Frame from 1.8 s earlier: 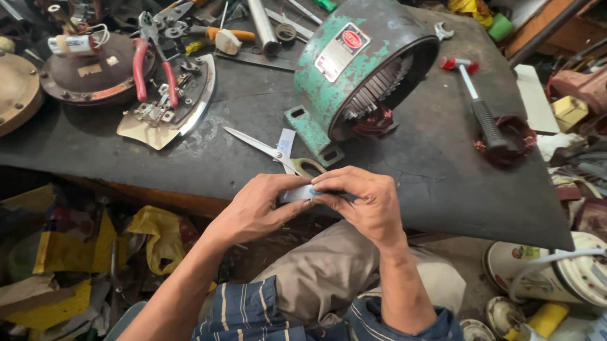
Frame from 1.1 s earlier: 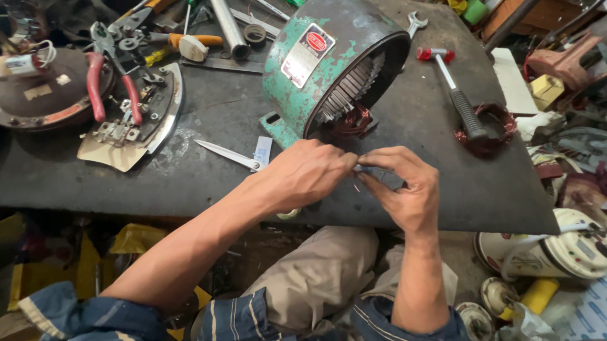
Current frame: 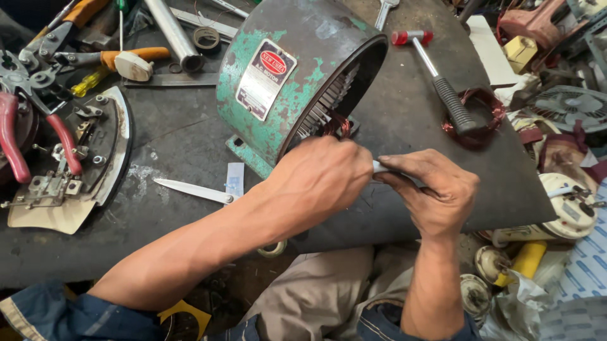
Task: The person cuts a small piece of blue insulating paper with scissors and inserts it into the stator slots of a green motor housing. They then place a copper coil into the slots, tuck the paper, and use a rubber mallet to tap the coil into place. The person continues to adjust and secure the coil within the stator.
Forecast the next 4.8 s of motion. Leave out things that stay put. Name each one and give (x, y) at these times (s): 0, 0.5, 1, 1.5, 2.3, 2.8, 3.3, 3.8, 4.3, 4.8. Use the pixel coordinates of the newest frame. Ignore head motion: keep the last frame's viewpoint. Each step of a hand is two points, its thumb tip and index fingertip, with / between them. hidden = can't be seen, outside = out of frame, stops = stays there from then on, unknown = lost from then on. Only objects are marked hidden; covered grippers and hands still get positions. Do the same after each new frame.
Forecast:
small folded blue-white insulating paper strip: (378, 167) hidden hidden hidden (210, 106) (212, 106) (214, 106) (232, 109) (235, 118) (238, 118)
green motor housing with stator: (300, 82) (300, 82) (300, 82) (300, 82) (300, 82) (300, 82) (230, 82) (238, 88) (242, 93) (236, 94)
left hand: (360, 176)/(352, 172) (362, 162)/(346, 161) (298, 124)/(286, 125) (190, 121)/(193, 75) outside outside/(104, 10) (180, 85)/(204, 72) (204, 71)/(220, 73) (206, 68)/(221, 69) (198, 65)/(214, 66)
right hand: (377, 172)/(390, 152) (369, 153)/(378, 136) (308, 115)/(314, 100) (264, 122)/(278, 113) (214, 106)/(221, 103) (189, 102)/(197, 103) (214, 110)/(226, 102) (236, 112)/(243, 104) (241, 119)/(246, 108) (245, 123)/(251, 114)

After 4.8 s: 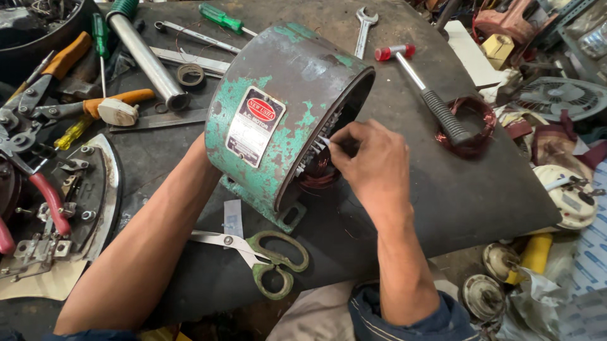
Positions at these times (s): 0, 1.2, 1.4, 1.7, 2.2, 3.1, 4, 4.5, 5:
small folded blue-white insulating paper strip: (324, 141) (317, 160) (312, 160) (312, 175) (321, 176) hidden hidden hidden hidden
green motor housing with stator: (288, 119) (285, 131) (284, 130) (282, 135) (287, 147) (308, 194) (427, 339) outside outside
copper wire coil: (318, 176) (318, 176) (318, 176) (318, 176) (318, 176) (318, 176) (322, 199) (339, 213) (313, 208)
left hand: (257, 97)/(270, 96) (253, 111)/(267, 108) stops
right hand: (330, 145)/(336, 137) (325, 163)/(330, 156) (320, 160)/(324, 152) (318, 172)/(323, 165) (329, 175)/(336, 167) (392, 182)/(390, 164) outside outside outside

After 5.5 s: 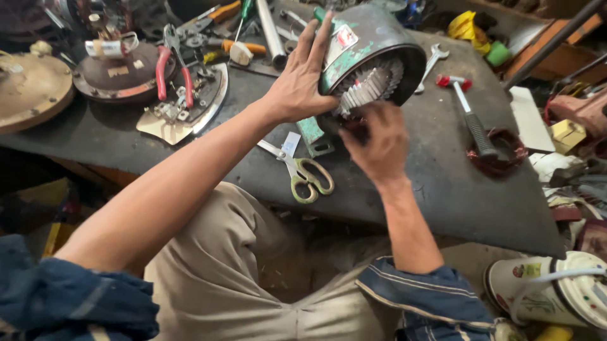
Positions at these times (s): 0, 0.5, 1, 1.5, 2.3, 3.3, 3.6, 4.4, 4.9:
green motor housing with stator: (368, 64) (376, 50) (370, 39) (365, 42) stops
copper wire coil: (353, 124) (355, 119) (351, 112) (346, 112) (357, 111) (358, 114) stops
left hand: (337, 102)/(327, 15) (353, 93)/(321, 20) (340, 79)/(318, 11) (345, 104)/(345, 61) (368, 114)/(364, 58) (354, 104)/(364, 61) (358, 104)/(363, 59) (360, 100)/(364, 56) (359, 108)/(371, 59)
right hand: (341, 128)/(358, 111) (355, 121)/(364, 108) (348, 105)/(355, 94) (347, 98)/(356, 97) (358, 104)/(359, 97) (373, 99)/(368, 89) (368, 104)/(367, 92) stops

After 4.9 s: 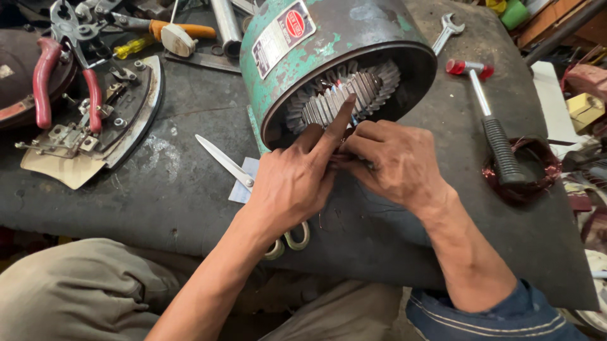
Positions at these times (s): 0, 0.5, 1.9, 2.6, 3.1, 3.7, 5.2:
green motor housing with stator: (337, 66) (334, 68) (345, 68) (333, 61) (331, 54) (327, 56) (325, 59)
copper wire coil: (341, 150) (335, 143) (345, 147) (338, 138) (320, 137) (304, 129) (313, 133)
left hand: (329, 172)/(345, 98) (330, 162)/(331, 89) (353, 171)/(342, 88) (337, 138)/(336, 72) (301, 151)/(262, 101) (301, 143)/(227, 76) (310, 143)/(230, 74)
right hand: (339, 163)/(344, 149) (339, 160)/(343, 148) (349, 160)/(349, 148) (347, 144)/(341, 129) (321, 160)/(333, 136) (302, 143)/(315, 140) (344, 137)/(330, 129)

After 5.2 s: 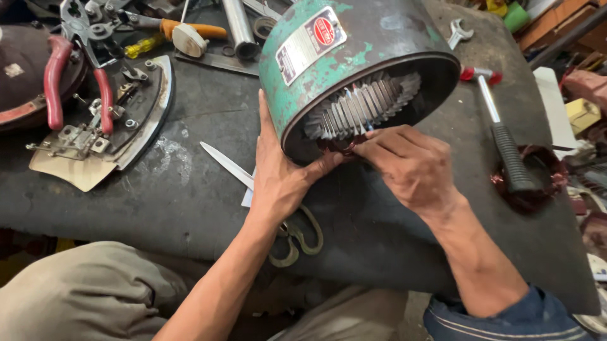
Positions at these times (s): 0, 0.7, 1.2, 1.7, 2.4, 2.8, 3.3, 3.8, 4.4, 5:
left hand: (343, 160)/(260, 88) (338, 159)/(255, 89) (333, 155)/(252, 88) (339, 159)/(258, 88) (338, 149)/(282, 82) (337, 151)/(270, 82) (339, 151)/(265, 80) (340, 152)/(266, 78) (345, 162)/(271, 89) (349, 170)/(291, 92)
right hand: (372, 152)/(359, 144) (357, 174)/(356, 156) (373, 160)/(357, 149) (393, 150)/(407, 131) (387, 145)/(374, 134) (370, 155)/(367, 141) (374, 149)/(369, 144) (361, 163)/(365, 152) (368, 162)/(370, 158) (387, 150)/(377, 144)

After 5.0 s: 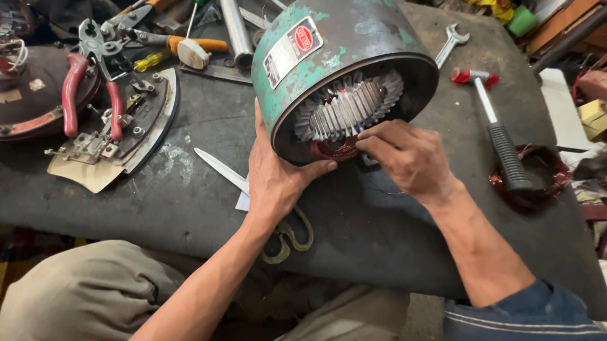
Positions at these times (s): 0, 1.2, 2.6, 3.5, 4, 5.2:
copper wire coil: (336, 150) (335, 144) (338, 145) (337, 144) (335, 137) (336, 143)
left hand: (335, 167)/(278, 95) (333, 159)/(260, 90) (332, 158)/(281, 91) (333, 155)/(284, 91) (332, 151)/(290, 92) (321, 161)/(275, 91)
right hand: (371, 147)/(361, 142) (364, 149)/(367, 122) (371, 143)/(382, 116) (373, 147)/(384, 117) (384, 149)/(385, 125) (354, 159)/(369, 124)

